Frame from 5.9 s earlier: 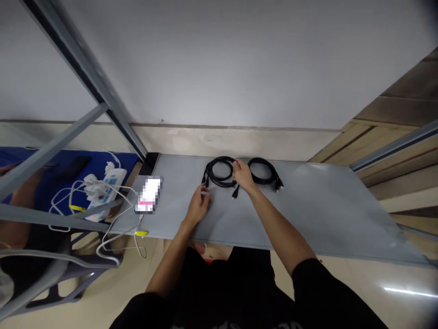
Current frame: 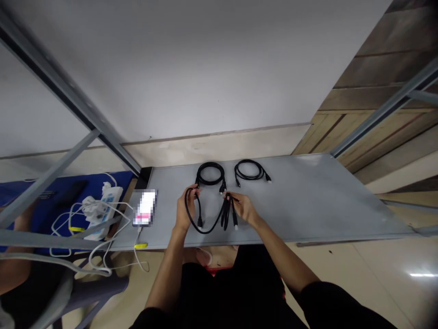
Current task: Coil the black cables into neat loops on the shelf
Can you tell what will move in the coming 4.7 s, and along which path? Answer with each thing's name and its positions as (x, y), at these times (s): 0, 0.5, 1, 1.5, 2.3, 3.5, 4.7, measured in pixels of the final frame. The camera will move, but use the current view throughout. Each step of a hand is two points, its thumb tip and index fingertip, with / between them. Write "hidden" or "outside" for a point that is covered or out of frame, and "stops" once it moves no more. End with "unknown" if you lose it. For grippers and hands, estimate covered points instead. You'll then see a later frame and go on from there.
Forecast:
left hand: (194, 188)/(196, 186) (192, 189)/(193, 190) (188, 187)/(189, 190) (211, 209)/(212, 198) (207, 211)/(205, 201) (210, 202)/(210, 203) (207, 202)/(213, 188)
right hand: (224, 197)/(220, 198) (241, 187)/(237, 185) (241, 188)/(248, 193) (212, 216)/(216, 215) (221, 202)/(224, 219) (218, 199)/(221, 201) (220, 193)/(220, 203)

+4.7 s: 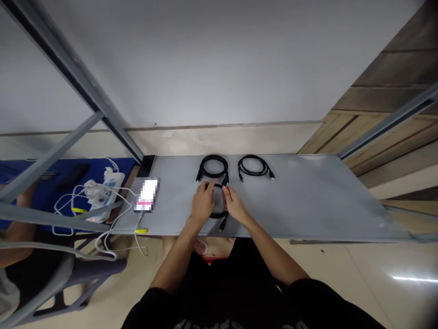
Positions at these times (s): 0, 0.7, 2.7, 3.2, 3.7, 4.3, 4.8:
black coiled cable: (217, 201) (215, 163) stops
black coiled cable: (254, 165) (254, 165) (251, 165) (250, 181) (216, 209) (205, 203) (219, 212)
left hand: (208, 194)/(215, 180) (208, 157)/(212, 151) unknown
right hand: (223, 186)/(222, 196) (237, 185)/(236, 189) (255, 159)/(252, 153) (252, 169)/(248, 169) (220, 190)/(216, 190) (233, 186)/(233, 182) (219, 195)/(213, 192)

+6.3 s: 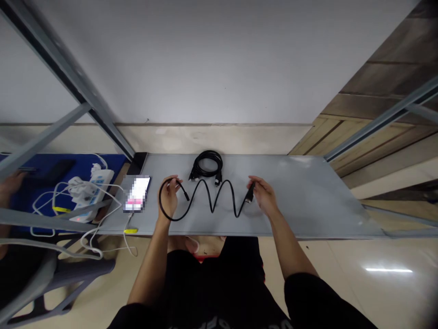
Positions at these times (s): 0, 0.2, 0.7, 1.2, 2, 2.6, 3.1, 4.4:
black coiled cable: (209, 196) (209, 197) (208, 212) (202, 217) (211, 207) (207, 203) (215, 206) (209, 205)
left hand: (175, 177)/(177, 178) (167, 176)/(170, 177) (213, 199)/(214, 194) (208, 207)/(210, 205) (203, 199)/(200, 197) (196, 199)/(196, 201) (200, 200)/(192, 213) (201, 187)/(203, 189)
right hand: (253, 182)/(249, 179) (269, 178)/(262, 186) (218, 192)/(227, 200) (218, 214)/(226, 220) (222, 200)/(224, 211) (223, 196)/(224, 202) (224, 195)/(222, 189) (221, 195)/(220, 191)

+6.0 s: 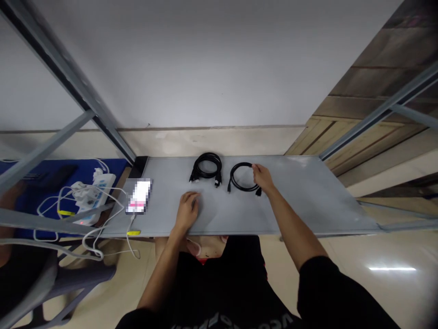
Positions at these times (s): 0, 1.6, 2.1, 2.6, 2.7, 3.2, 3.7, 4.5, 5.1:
black coiled cable: (207, 164) (206, 202) (203, 213) (203, 213) (202, 213) (206, 214) (210, 212) (212, 207) (209, 202)
black coiled cable: (244, 177) (241, 167) stops
left hand: (196, 200)/(201, 195) (199, 194)/(197, 185) unknown
right hand: (250, 162)/(247, 170) (211, 185)/(211, 190) (210, 197)/(207, 194) (214, 195)/(210, 194) (212, 199)/(206, 194) (220, 195)/(215, 191) (215, 195)/(210, 192) (221, 191)/(218, 191) (233, 186)/(237, 187)

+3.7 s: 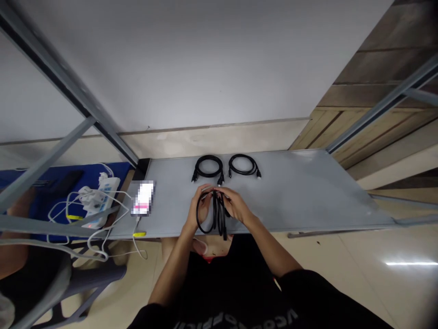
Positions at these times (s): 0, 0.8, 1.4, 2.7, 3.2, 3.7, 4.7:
black coiled cable: (213, 212) (215, 207) (211, 202) (209, 208) (210, 209) (205, 213) (210, 203)
left hand: (211, 194)/(210, 187) (199, 186)/(200, 188) (180, 182)/(183, 182) (203, 192)/(203, 189) (212, 198)/(211, 193) (213, 208)/(216, 203) (199, 200)/(201, 200)
right hand: (218, 194)/(212, 192) (223, 190)/(220, 190) (236, 184)/(239, 185) (230, 186)/(233, 189) (225, 189)/(231, 194) (219, 211)/(224, 213) (231, 192)/(237, 204)

